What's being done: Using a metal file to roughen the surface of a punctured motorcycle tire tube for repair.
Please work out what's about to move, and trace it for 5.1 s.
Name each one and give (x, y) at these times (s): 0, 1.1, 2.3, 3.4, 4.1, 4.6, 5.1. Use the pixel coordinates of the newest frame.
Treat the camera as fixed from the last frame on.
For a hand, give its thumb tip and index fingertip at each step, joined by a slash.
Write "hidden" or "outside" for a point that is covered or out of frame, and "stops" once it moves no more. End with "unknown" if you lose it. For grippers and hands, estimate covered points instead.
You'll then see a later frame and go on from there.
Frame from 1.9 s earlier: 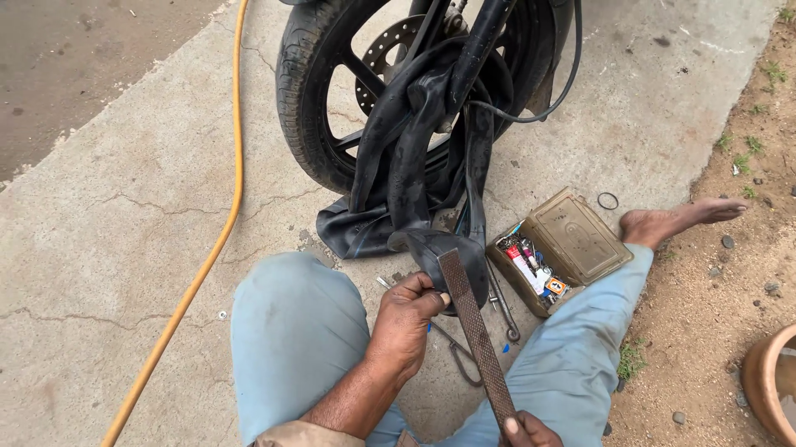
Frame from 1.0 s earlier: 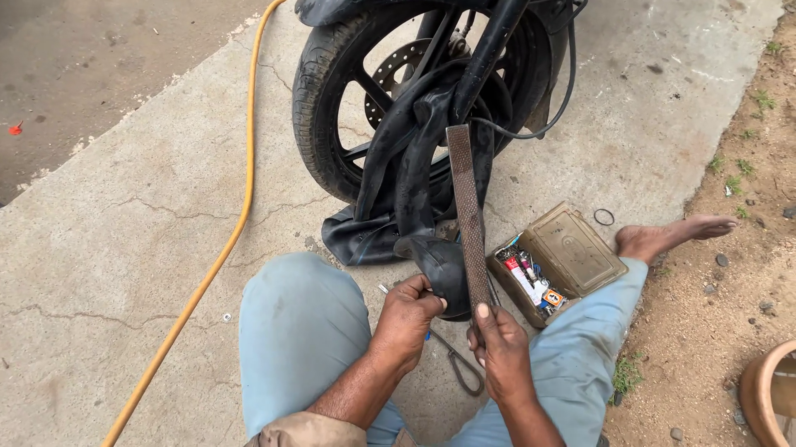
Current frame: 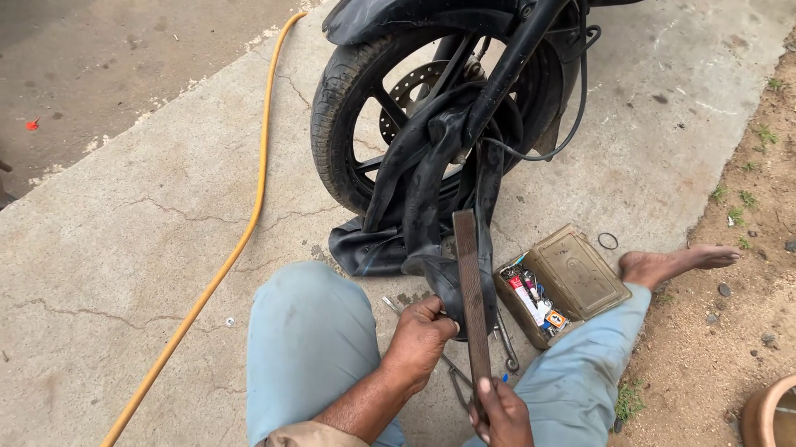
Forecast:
flat metal file: (474, 313) (486, 373) (478, 308) (483, 356) (476, 288) (483, 349) (491, 369)
black rubber inner tube: (422, 215) (442, 212) (425, 215) (432, 212) stops
left hand: (453, 323)/(464, 310) (458, 318)/(469, 292) (453, 316)/(450, 297) (457, 308)/(462, 288) (465, 317)/(470, 303) stops
right hand: (483, 379)/(474, 395) (516, 444)/outside (497, 377)/(490, 395) (519, 442)/outside (490, 370)/(484, 391) (517, 438)/outside outside

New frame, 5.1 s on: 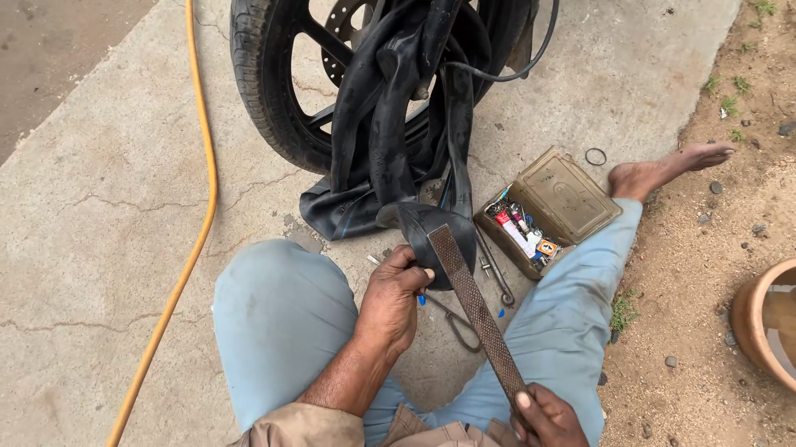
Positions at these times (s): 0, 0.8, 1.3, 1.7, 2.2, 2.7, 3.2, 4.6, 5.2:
flat metal file: (478, 315) (447, 232) (468, 293) (482, 275) (464, 215) (445, 195) (447, 260) (476, 305) (473, 307)
black rubber inner tube: (389, 168) (378, 172) (375, 177) (377, 174) (380, 186) (390, 168) (387, 165) (390, 164) (383, 169)
right hand: (520, 388)/(514, 404) (469, 314)/(461, 330) (496, 364)/(489, 377) (513, 347)/(506, 361) (488, 289)/(479, 307) (472, 280)/(465, 297) (477, 336)/(470, 352) (520, 377)/(516, 397) (515, 377)/(507, 394)

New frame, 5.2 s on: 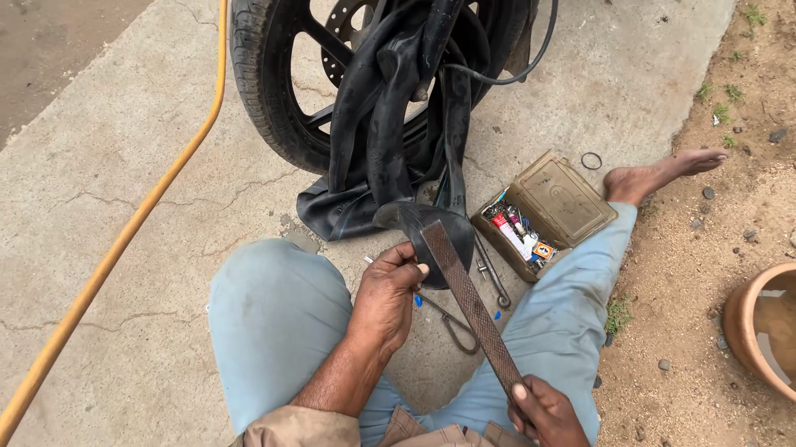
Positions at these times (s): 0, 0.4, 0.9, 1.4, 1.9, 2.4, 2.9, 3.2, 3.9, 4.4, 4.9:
flat metal file: (474, 309) (470, 193) (459, 174) (441, 247) (486, 255) (453, 309) (453, 302) (453, 302) (453, 302) (453, 302) (461, 308)
left hand: (426, 270)/(431, 248) (434, 273)/(439, 258) (437, 287)/(439, 281) (420, 278)/(427, 258) (397, 247)/(403, 262) (401, 246)/(409, 257) (397, 243)/(407, 257) (400, 240)/(413, 249) (400, 241)/(417, 240) (402, 244)/(414, 256) (408, 251)/(419, 268)
right hand: (515, 380)/(506, 397) (489, 281)/(481, 297) (473, 277)/(464, 298) (467, 318)/(463, 337) (487, 293)/(484, 312) (444, 324)/(445, 331) (458, 246)/(447, 248) (453, 244)/(447, 249) (452, 241)/(444, 249) (478, 265)/(464, 263) (453, 317)/(475, 317)

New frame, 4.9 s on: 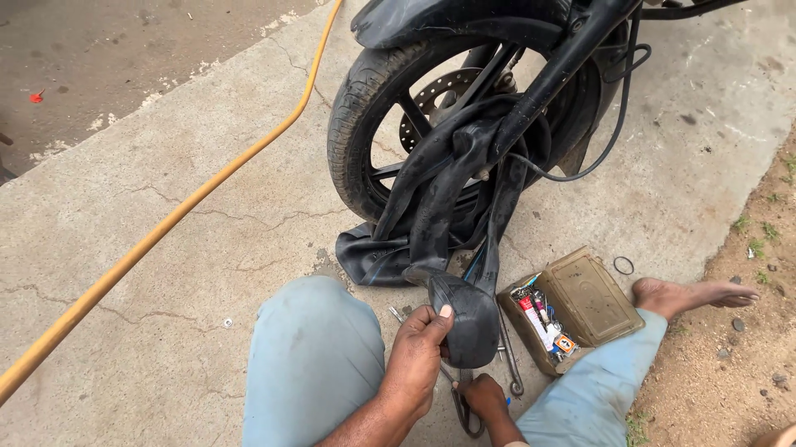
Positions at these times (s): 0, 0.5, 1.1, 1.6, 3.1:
flat metal file: (465, 375) (465, 374) (474, 361) (542, 318) (482, 369)
black rubber inner tube: (430, 226) (425, 228) (426, 226) (429, 228) (450, 225)
left hand: (446, 309)/(454, 327) (443, 309)/(451, 328) (443, 304)/(449, 321) (436, 300)/(445, 318) (472, 339)/(478, 320)
right hand: (456, 383)/(478, 388) (457, 387)/(483, 383) (468, 364)/(467, 370) (536, 374)/(521, 387) outside

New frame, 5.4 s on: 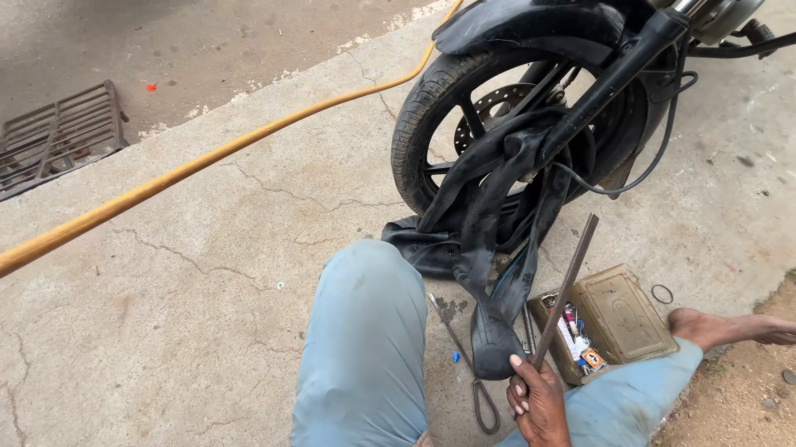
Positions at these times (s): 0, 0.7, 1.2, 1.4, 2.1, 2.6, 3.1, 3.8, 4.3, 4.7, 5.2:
flat metal file: (563, 298) (571, 272) (558, 267) (537, 299) (502, 378) (508, 411) (518, 390) (506, 389) (546, 312) (515, 329) (490, 346)
black rubber inner tube: (479, 233) (473, 227) (490, 219) (501, 217) (521, 220) (521, 220) (526, 220) (482, 220) (464, 223) (476, 248) (476, 248)
right hand: (517, 359)/(518, 362) (521, 340)/(525, 349) (545, 337)/(532, 351) (547, 368)/(536, 352) outside/(522, 438) outside outside/(540, 446) outside (538, 378)/(524, 378) (502, 358)/(497, 371) (473, 373)/(472, 377)

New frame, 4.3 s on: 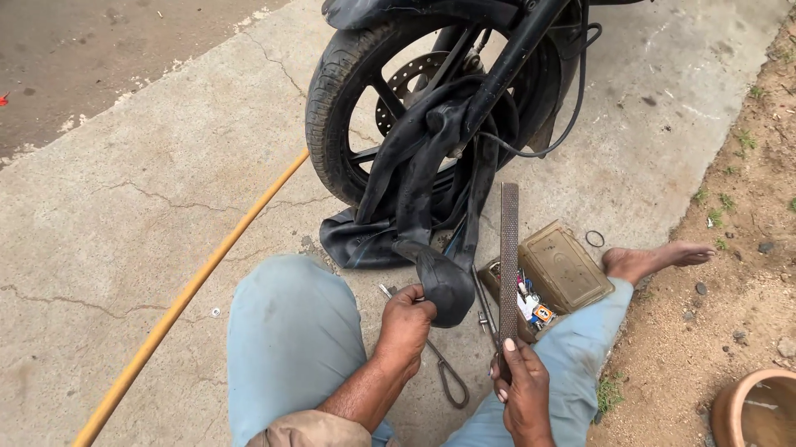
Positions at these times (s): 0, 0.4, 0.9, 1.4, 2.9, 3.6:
flat metal file: (509, 276) (481, 294) (460, 312) (445, 301) (473, 325) (473, 325)
black rubber inner tube: (413, 209) (429, 236) stops
yellow air hose: (205, 271) hidden hidden hidden (167, 217) (83, 420)
left hand: (436, 311)/(446, 292) (403, 279)/(368, 256) outside unknown
right hand: (510, 341)/(497, 343) (473, 324)/(470, 337) (448, 341)/(447, 346) (438, 339)/(436, 341) (619, 227)/(615, 224) (498, 220)/(493, 218)

